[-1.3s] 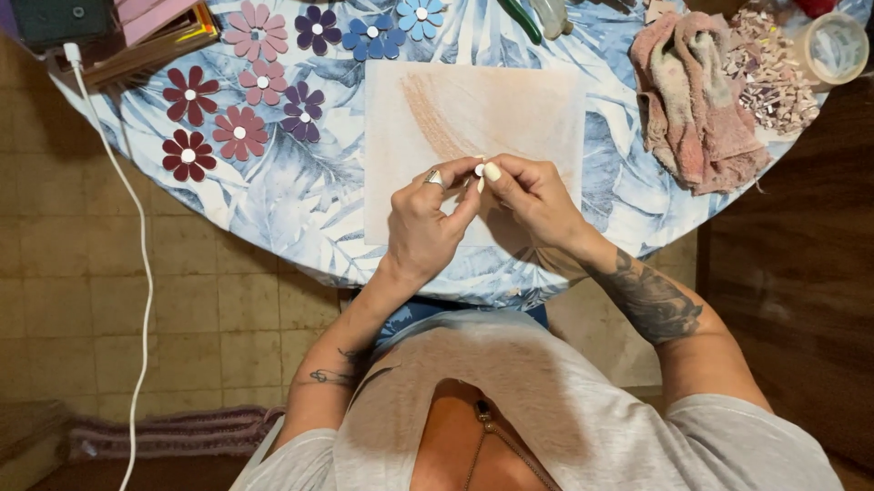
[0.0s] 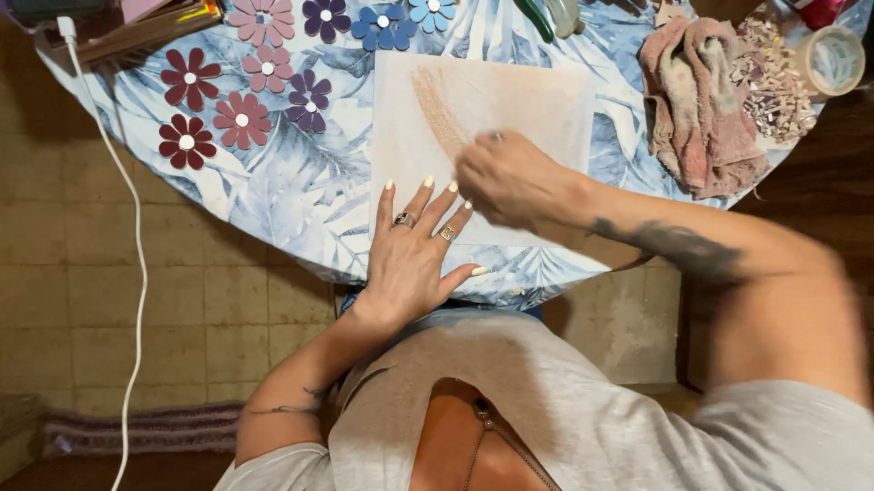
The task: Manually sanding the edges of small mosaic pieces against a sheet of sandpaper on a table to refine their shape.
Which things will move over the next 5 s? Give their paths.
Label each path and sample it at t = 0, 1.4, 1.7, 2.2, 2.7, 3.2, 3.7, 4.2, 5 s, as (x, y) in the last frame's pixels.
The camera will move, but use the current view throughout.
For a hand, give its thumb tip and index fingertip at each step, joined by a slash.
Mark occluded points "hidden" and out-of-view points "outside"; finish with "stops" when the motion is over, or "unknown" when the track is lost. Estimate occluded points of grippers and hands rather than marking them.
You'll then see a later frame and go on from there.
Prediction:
left hand: (480, 266)/(467, 207) (477, 206)/(477, 183) (470, 247)/(464, 212) (467, 258)/(463, 211) (478, 248)/(466, 203) (473, 209)/(481, 174) (477, 207)/(477, 175) (463, 249)/(458, 207) (478, 215)/(478, 170)
right hand: (460, 192)/(467, 180) (481, 190)/(485, 201) (510, 212)/(517, 208) (407, 117)/(429, 125) (535, 164)/(537, 157) (491, 182)/(493, 204) (486, 181)/(486, 200) (402, 68)/(410, 75) (492, 186)/(489, 200)

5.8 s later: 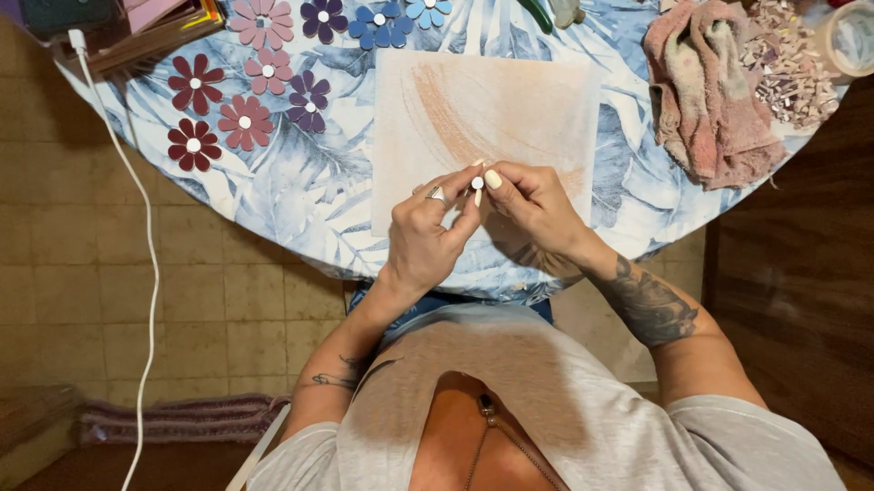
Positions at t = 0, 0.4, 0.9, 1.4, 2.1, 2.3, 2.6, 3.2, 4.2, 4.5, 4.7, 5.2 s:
left hand: (476, 195)/(479, 164) (462, 215)/(460, 182) (472, 260)/(461, 207) (477, 271)/(462, 210) (480, 267)/(459, 209) (468, 217)/(459, 172) (469, 204)/(472, 172) (456, 257)/(448, 211) (475, 202)/(474, 155) (481, 191)/(480, 159) (481, 190)/(482, 165) (475, 199)/(481, 171)
right hand: (486, 176)/(481, 204) (473, 178)/(470, 187) (402, 100)/(417, 114) (462, 193)/(474, 181) (581, 165)/(581, 164) (492, 176)/(497, 190) (476, 180)/(478, 200) (468, 197)/(476, 189) (490, 168)/(491, 190) (488, 165)/(485, 187) (485, 169)/(491, 198) (480, 179)/(484, 201)

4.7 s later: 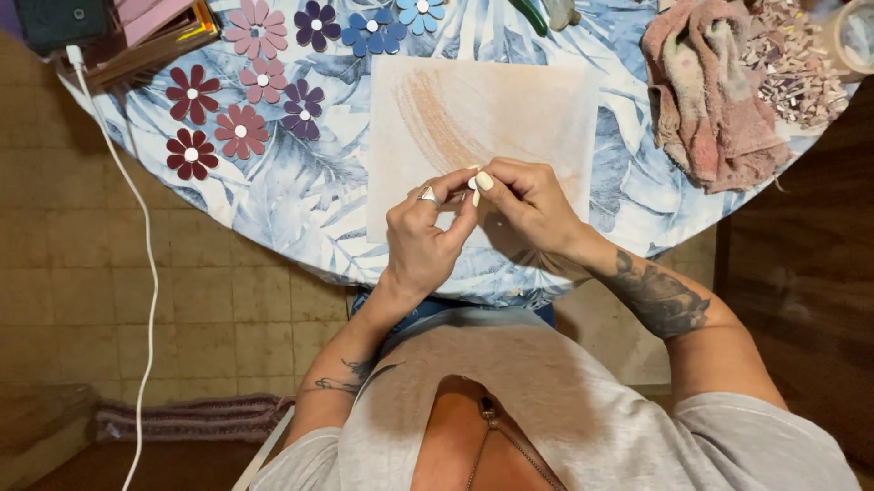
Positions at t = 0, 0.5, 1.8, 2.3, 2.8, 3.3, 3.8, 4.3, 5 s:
small white round mosaic piece: (474, 183) (471, 193) hidden (466, 201) (470, 209) (470, 202) (470, 195) (471, 188) hidden
left hand: (472, 197)/(472, 172) (466, 206)/(471, 178) (465, 254)/(455, 206) (466, 216)/(462, 192) (467, 218)/(470, 195) (466, 265)/(457, 221) (467, 270)/(458, 222) (467, 211)/(463, 179) (470, 222)/(468, 195)
right hand: (474, 177)/(481, 205) (469, 187)/(474, 207) (522, 181)/(534, 179) (467, 198)/(466, 218) (469, 204)/(472, 219) (429, 164)/(440, 163) (574, 206)/(579, 204) (469, 185)/(468, 203) (480, 200)/(485, 210)

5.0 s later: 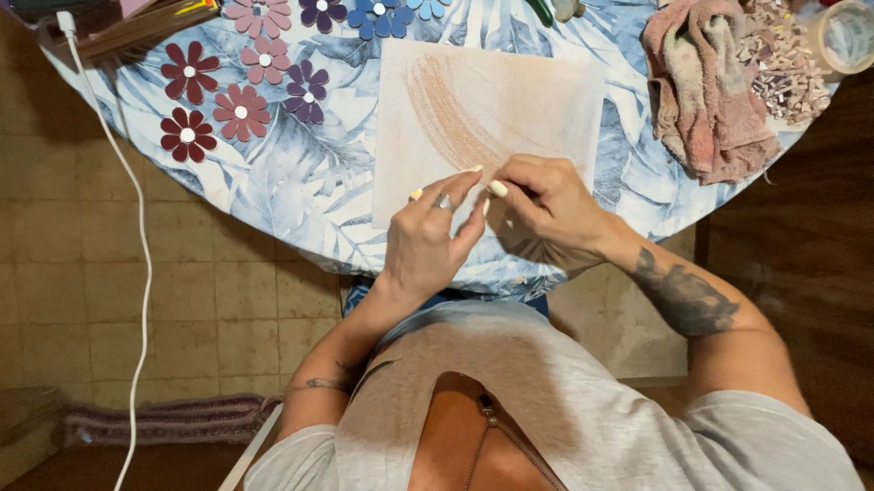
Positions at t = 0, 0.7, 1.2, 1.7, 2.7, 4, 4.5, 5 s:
left hand: (482, 206)/(480, 178) (475, 254)/(464, 204) (477, 228)/(468, 180) (483, 195)/(480, 159) (479, 243)/(473, 201) (478, 197)/(485, 160) (454, 235)/(452, 209) (461, 249)/(449, 210)
right hand: (492, 183)/(495, 194) (399, 100)/(420, 101) (552, 158)/(562, 152) (492, 168)/(485, 188) (537, 204)/(546, 202) (495, 174)/(488, 191) (479, 191)/(490, 192) (433, 171)/(447, 170)

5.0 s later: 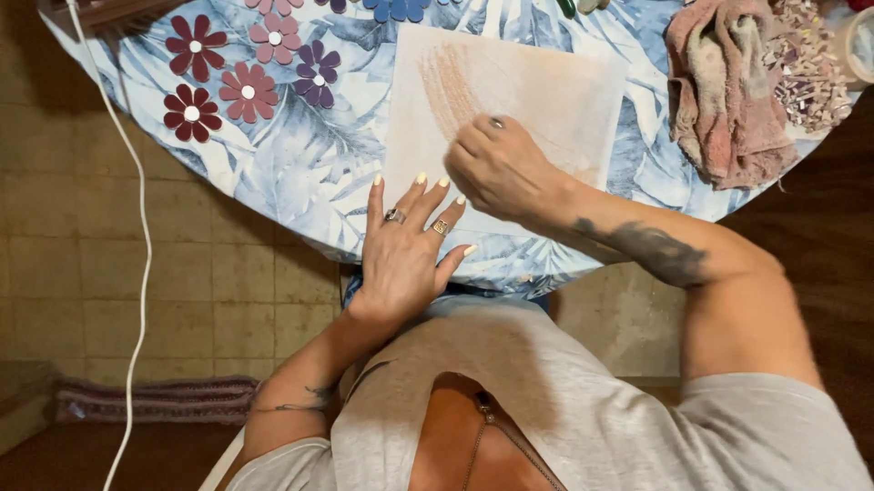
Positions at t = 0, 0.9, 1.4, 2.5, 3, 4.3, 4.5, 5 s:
left hand: (471, 246)/(461, 205) (489, 209)/(494, 167) (493, 200)/(502, 172) (474, 217)/(467, 170) (486, 196)/(490, 164) (482, 237)/(475, 201) (478, 249)/(473, 206) (485, 257)/(472, 205)
right hand: (448, 164)/(461, 164) (497, 177)/(487, 196) (494, 183)/(492, 206) (521, 192)/(531, 191) (502, 165)/(496, 188) (468, 158)/(473, 152) (422, 76)/(441, 85) (513, 221)/(524, 210)

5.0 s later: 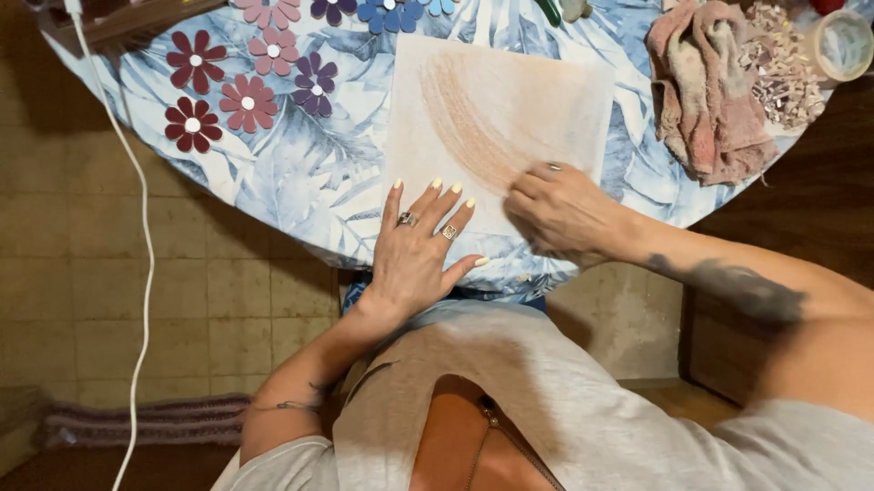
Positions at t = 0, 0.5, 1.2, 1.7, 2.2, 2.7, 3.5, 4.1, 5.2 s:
left hand: (486, 257)/(472, 207) (485, 263)/(471, 208) (497, 195)/(502, 161) (492, 203)/(498, 172) (473, 255)/(465, 209) (481, 243)/(474, 198) (500, 195)/(506, 170) (492, 218)/(491, 179) (481, 254)/(471, 203)
right hand: (512, 221)/(521, 211) (498, 206)/(505, 202) (506, 166)/(488, 184) (503, 183)/(497, 195) (418, 102)/(435, 117) (573, 179)/(575, 177) (512, 176)/(487, 197) (511, 199)/(509, 203) (489, 205)/(499, 199)

